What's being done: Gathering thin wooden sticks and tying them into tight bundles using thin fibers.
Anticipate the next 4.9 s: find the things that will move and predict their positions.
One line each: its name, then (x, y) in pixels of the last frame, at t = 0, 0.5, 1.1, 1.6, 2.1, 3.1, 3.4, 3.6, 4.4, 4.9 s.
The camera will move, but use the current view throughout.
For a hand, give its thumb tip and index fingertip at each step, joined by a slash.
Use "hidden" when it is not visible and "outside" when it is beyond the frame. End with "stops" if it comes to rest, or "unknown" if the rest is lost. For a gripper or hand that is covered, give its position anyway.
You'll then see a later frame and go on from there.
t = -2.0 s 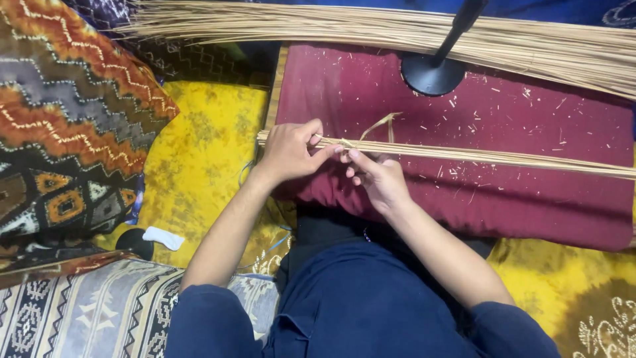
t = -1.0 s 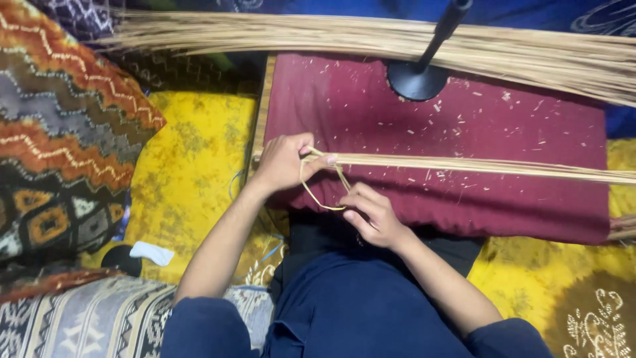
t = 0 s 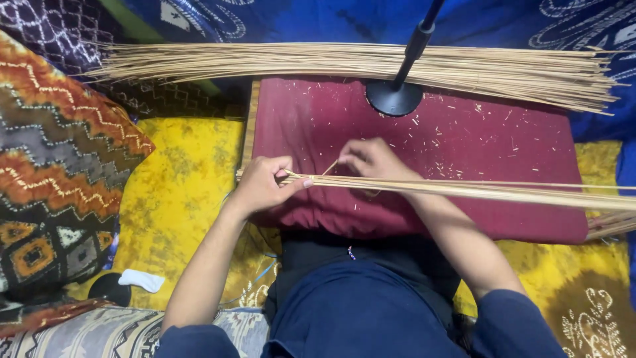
small bundle of thin wooden sticks: (427, 188) (420, 198) (419, 208) (429, 210) (425, 195) (436, 204) (432, 213) (431, 207) (437, 204) (442, 201)
thin tan fiber strip: (336, 163) (320, 183) (313, 194) (314, 198) (342, 209) (355, 202) (331, 182) (333, 178) (358, 194) (321, 183)
left hand: (309, 185)/(277, 181) (313, 188)/(286, 183) (309, 186)/(282, 182) (312, 193)/(281, 183) (313, 189)/(282, 182) (324, 196)/(289, 190) (325, 199)/(294, 190) (325, 195)/(298, 186) (319, 181)/(300, 185) (322, 190)/(297, 184)
right hand: (342, 162)/(342, 165) (321, 179)/(324, 183) (326, 206)/(318, 208) (329, 209)/(320, 208) (337, 171)/(323, 155) (324, 184)/(328, 192) (326, 168)/(338, 182) (331, 161)/(341, 174) (321, 185)/(319, 191) (325, 185)/(324, 189)

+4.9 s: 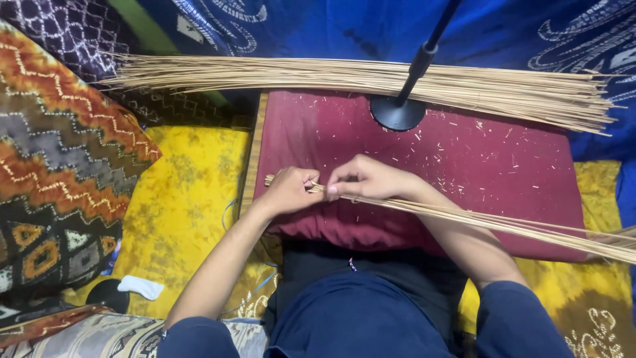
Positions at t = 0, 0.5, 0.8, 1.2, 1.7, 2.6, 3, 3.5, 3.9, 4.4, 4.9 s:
small bundle of thin wooden sticks: (442, 213) (442, 207) (440, 202) (440, 211) (442, 224) (445, 217) (446, 214) (448, 213) (446, 211) (445, 207) (445, 226)
thin tan fiber strip: (326, 191) (346, 215) (346, 211) (345, 193) (340, 178) (327, 194) (325, 189) (342, 193) (335, 208) (335, 190) (334, 194)
right hand: (330, 192)/(329, 196) (353, 188)/(336, 170) (338, 202)/(326, 195) (343, 187)/(340, 191) (348, 159)/(348, 167) (327, 189)/(332, 197) (331, 205)/(336, 214) (358, 158)/(344, 156) (350, 201)/(337, 195) (335, 200)/(342, 203) (337, 188)/(339, 190)

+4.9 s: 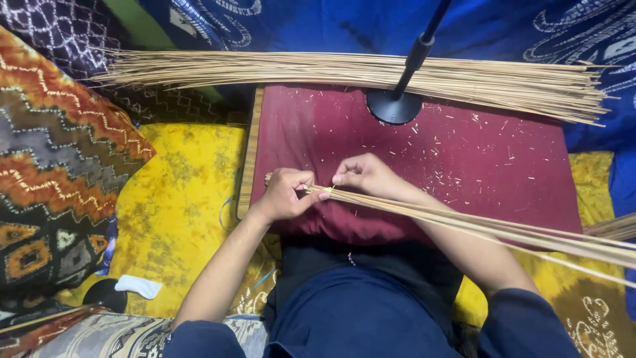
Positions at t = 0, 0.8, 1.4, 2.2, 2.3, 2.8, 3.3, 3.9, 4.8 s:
small bundle of thin wooden sticks: (442, 218) (448, 201) (448, 202) (445, 202) (443, 202) (440, 220) (440, 218) (439, 219) (437, 204)
thin tan fiber strip: (331, 188) (328, 184) (330, 182) (341, 188) (339, 186) (339, 194) (339, 194) (332, 190) (345, 190)
left hand: (329, 196)/(298, 193) (331, 174)/(307, 187) (334, 191)/(305, 184) (338, 193)/(306, 189) (338, 193)/(305, 190) (338, 199)/(305, 194) (331, 184)/(313, 196) (340, 196)/(313, 193) (343, 193)/(310, 191)
right hand: (334, 182)/(336, 184) (331, 183)/(336, 187) (339, 196)/(340, 199) (345, 200)/(331, 182) (341, 199)/(334, 194) (341, 197)/(337, 196) (341, 177)/(345, 177) (342, 205)/(351, 205) (347, 197)/(345, 199)

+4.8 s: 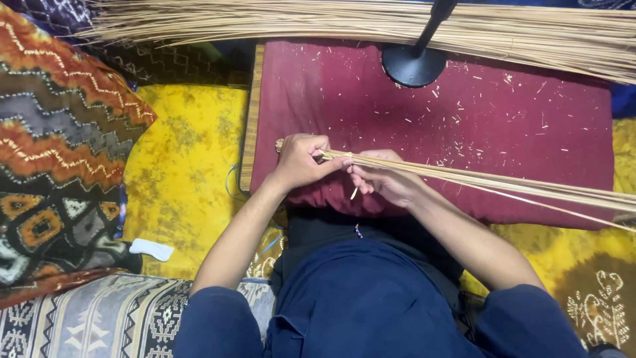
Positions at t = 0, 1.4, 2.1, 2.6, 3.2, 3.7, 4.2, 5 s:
small bundle of thin wooden sticks: (452, 176) (449, 196) (444, 199) (442, 200) (443, 200) (444, 198) (450, 199) (455, 194)
left hand: (349, 163)/(313, 160) (337, 142)/(331, 151) (341, 144)/(341, 146) (342, 148)/(332, 140) (337, 160)/(337, 162) (340, 164)/(341, 157) (346, 168)/(348, 164) (346, 165)/(347, 160)
right hand: (353, 167)/(351, 169) (351, 156)/(357, 136) (348, 175)/(346, 167) (352, 180)/(347, 181) (352, 179)/(353, 156) (353, 177)/(349, 137) (352, 176)/(346, 140) (375, 156)/(363, 139)

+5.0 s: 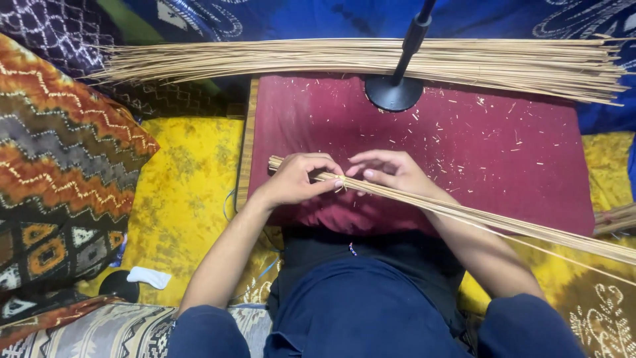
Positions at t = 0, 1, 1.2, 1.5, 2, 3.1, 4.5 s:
small bundle of thin wooden sticks: (442, 208) (444, 72) (436, 62) (445, 67) (443, 63) (565, 101) outside
thin tan fiber strip: (342, 182) (382, 135) (391, 134) (397, 145) (392, 153) (425, 154) outside
left hand: (338, 185)/(339, 179) (383, 130)/(391, 124) (388, 132)/(395, 124) (394, 140)/(397, 131) (389, 148)/(392, 142) (427, 154)/(428, 149) outside
right hand: (366, 175)/(353, 159) (380, 139)/(386, 122) (394, 138)/(398, 128) (405, 144)/(406, 141) (401, 155)/(404, 150) (430, 149)/(428, 138) outside

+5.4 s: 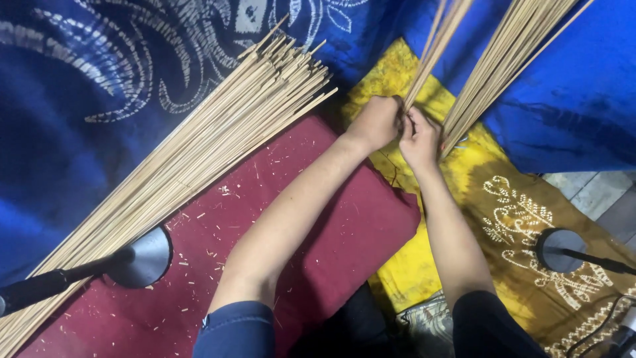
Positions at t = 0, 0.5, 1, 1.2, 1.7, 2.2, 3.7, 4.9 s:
small bundle of thin wooden sticks: (435, 52) (458, 62) (455, 61) (450, 62) (376, 149) stops
thin tan fiber strip: (405, 111) (410, 115) (415, 118) (417, 119) (396, 134) (396, 134) (396, 134) hidden
left hand: (397, 122)/(399, 119) (410, 141)/(412, 119) (403, 137)/(403, 136) (392, 130)/(392, 129) (282, 213)/(285, 190) (186, 304)/(185, 289) (164, 303)/(161, 294) (92, 267)/(90, 262)
right hand: (407, 116)/(403, 109) (425, 116)/(422, 113) (422, 118)/(430, 101) (420, 130)/(440, 107) (324, 151)/(312, 137) (239, 179)/(234, 175) (222, 159)/(219, 160) (161, 195)/(161, 194)

